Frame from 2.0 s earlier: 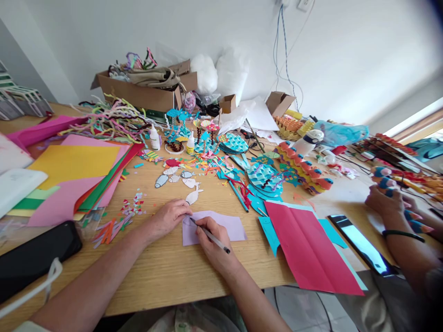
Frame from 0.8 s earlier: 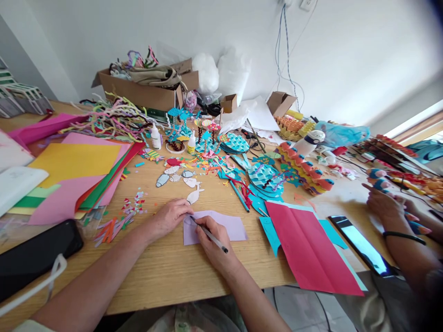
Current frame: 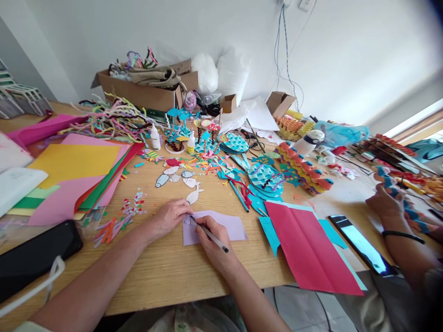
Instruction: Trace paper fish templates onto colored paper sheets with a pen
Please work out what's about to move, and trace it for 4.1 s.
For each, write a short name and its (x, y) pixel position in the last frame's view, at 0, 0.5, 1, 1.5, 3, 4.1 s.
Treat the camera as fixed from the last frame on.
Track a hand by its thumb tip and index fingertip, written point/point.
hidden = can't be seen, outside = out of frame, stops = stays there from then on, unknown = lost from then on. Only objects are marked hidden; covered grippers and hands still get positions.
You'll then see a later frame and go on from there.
left hand: (187, 214)/(193, 216) (187, 214)/(193, 216) (187, 213)/(193, 216) (187, 212)/(193, 217) (184, 226)/(191, 218) (184, 226)/(191, 219)
right hand: (199, 228)/(194, 224) (203, 232)/(198, 233) (201, 230)/(196, 229) (199, 230)/(195, 231) stops

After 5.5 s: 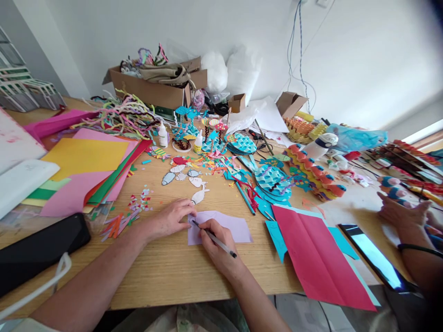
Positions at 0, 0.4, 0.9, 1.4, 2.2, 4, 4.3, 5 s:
ballpoint pen with black ends: (215, 239) (215, 238) (216, 238) (215, 238) (263, 292) (228, 205) (229, 201) (283, 213)
left hand: (189, 225)/(196, 219) (188, 225)/(196, 219) (188, 226)/(196, 218) (189, 226)/(196, 218) (184, 201)/(186, 205) (169, 173)/(172, 172) (165, 180)/(167, 177) (164, 180)/(170, 175)
right hand: (203, 232)/(199, 233) (204, 231)/(199, 232) (204, 231)/(200, 232) (204, 231)/(199, 231) (248, 271)/(240, 266) (224, 206)/(219, 195) (226, 199)/(218, 191) (272, 195)/(271, 190)

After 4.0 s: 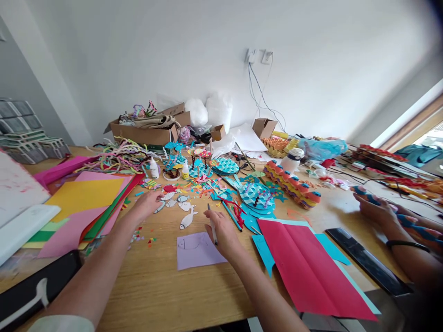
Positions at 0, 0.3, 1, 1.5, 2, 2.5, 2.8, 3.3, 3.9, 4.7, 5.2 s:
ballpoint pen with black ends: (213, 224) (214, 221) (255, 223) (237, 242) (230, 243) (230, 243) (234, 240) (245, 247) (246, 244) (248, 248) (238, 255)
white patterned paper fish template: (167, 196) (167, 196) (167, 196) (167, 196) (169, 194) (162, 187) (190, 199) (217, 240) stops
left hand: (159, 202)/(163, 199) (156, 208)/(158, 205) (155, 208)/(161, 203) (153, 209)/(160, 202) (170, 197)/(168, 194) (166, 190)/(162, 189) (185, 203)/(189, 201) (210, 241)/(214, 236) (202, 268)/(215, 269) (211, 262)/(221, 253) (212, 262)/(220, 251)
right hand: (209, 226)/(203, 216) (211, 218)/(204, 212) (244, 209)/(243, 204) (230, 229)/(225, 226) (227, 233)/(219, 229) (225, 234)/(218, 230) (227, 230)/(224, 226) (230, 238)/(231, 232) (236, 238)/(235, 232) (243, 240)/(240, 231) (235, 249)/(228, 240)

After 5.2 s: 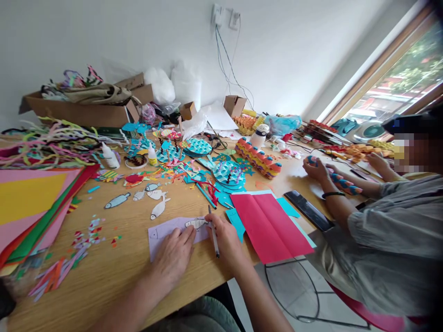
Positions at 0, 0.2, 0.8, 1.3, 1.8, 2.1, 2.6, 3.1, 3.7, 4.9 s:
ballpoint pen with black ends: (213, 231) (206, 232) (203, 232) (229, 227) (211, 223) (211, 226) (211, 226) (215, 219) (202, 216) (204, 214)
right hand: (210, 227)/(204, 220) (202, 227)/(195, 222) (199, 228)/(192, 223) (212, 214)/(210, 214) (204, 219)/(199, 217) (204, 224)/(198, 222) (205, 224)/(199, 221) (203, 219)/(201, 217) (194, 224)/(192, 223) (194, 220)/(193, 220)

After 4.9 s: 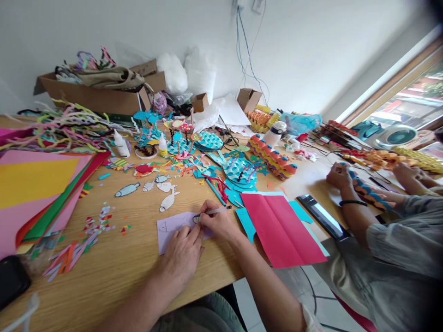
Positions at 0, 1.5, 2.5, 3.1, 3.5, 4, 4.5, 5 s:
left hand: (198, 244)/(203, 228) (198, 243)/(204, 229) (197, 242)/(204, 228) (198, 244)/(204, 232) (198, 243)/(203, 231) (199, 242)/(204, 228) (199, 240)/(205, 226) (202, 234)/(206, 229)
right hand: (203, 217)/(202, 216) (203, 216)/(202, 215) (210, 214)/(209, 213) (201, 220)/(200, 219) (203, 217)/(201, 217) (210, 214)/(208, 214) stops

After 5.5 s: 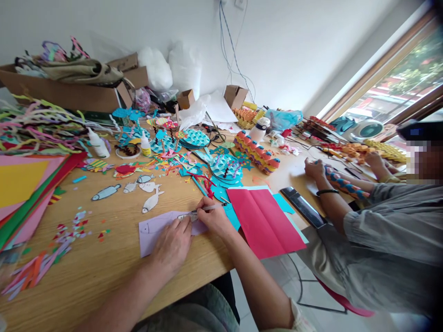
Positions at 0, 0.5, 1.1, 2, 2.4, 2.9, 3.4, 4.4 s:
ballpoint pen with black ends: (209, 207) (211, 209) (211, 211) (211, 210) (211, 211) (210, 215) stops

